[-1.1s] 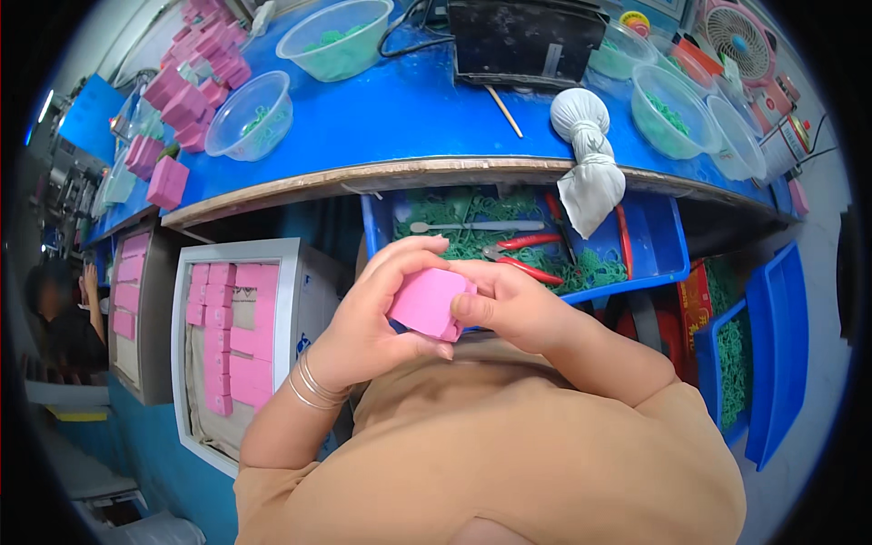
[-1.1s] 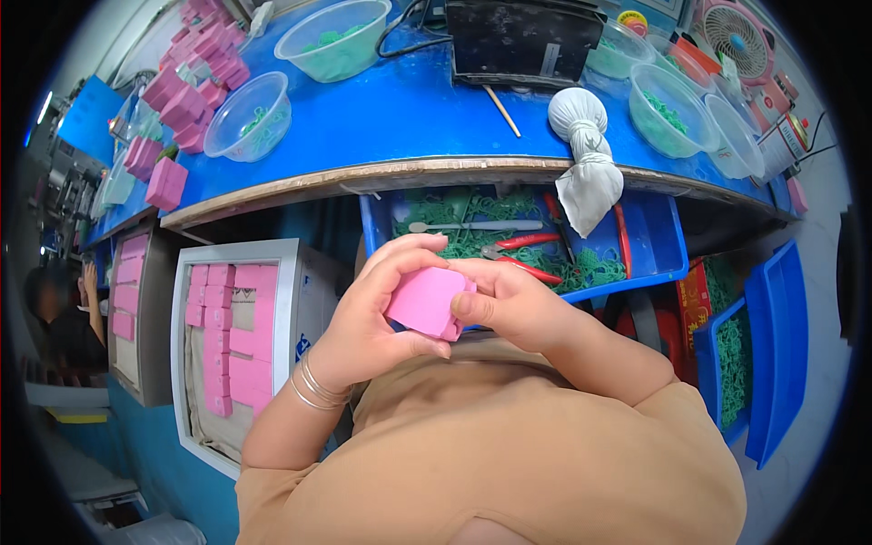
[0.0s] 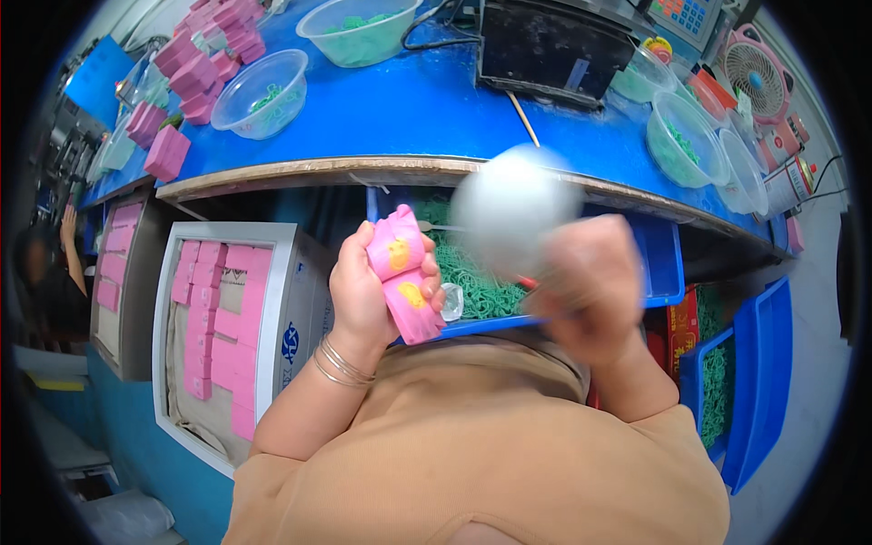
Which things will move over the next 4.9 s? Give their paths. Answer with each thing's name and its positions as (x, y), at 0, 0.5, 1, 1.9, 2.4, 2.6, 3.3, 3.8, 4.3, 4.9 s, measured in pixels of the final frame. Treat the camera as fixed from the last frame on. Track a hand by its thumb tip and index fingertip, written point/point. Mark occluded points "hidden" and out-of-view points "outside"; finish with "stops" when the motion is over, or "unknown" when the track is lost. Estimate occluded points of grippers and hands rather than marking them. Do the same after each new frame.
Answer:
pink rubber mold: (405, 274) (389, 257) (401, 275) (401, 283) (393, 278) (397, 278) (451, 297) (463, 293) (444, 271) (441, 286)
white knotted cloth powder pouch: (531, 229) (455, 291) (603, 154) stops
left hand: (358, 222)/(411, 225) (333, 233)/(396, 218) (336, 232)/(400, 225) (334, 250)/(394, 239) (323, 240)/(389, 233) (329, 244)/(398, 238) (399, 280)/(436, 257) (451, 303)/(447, 275) (436, 289)/(428, 259) (446, 316)/(436, 227)
right hand: (528, 272)/(520, 231) (494, 312)/(482, 268) (516, 293)/(511, 270) (474, 288)/(474, 274) (470, 313)/(454, 286) (466, 310)/(456, 294) (460, 321)/(476, 272) (465, 311)/(486, 283) (512, 258)/(535, 256) (528, 167)/(526, 147)

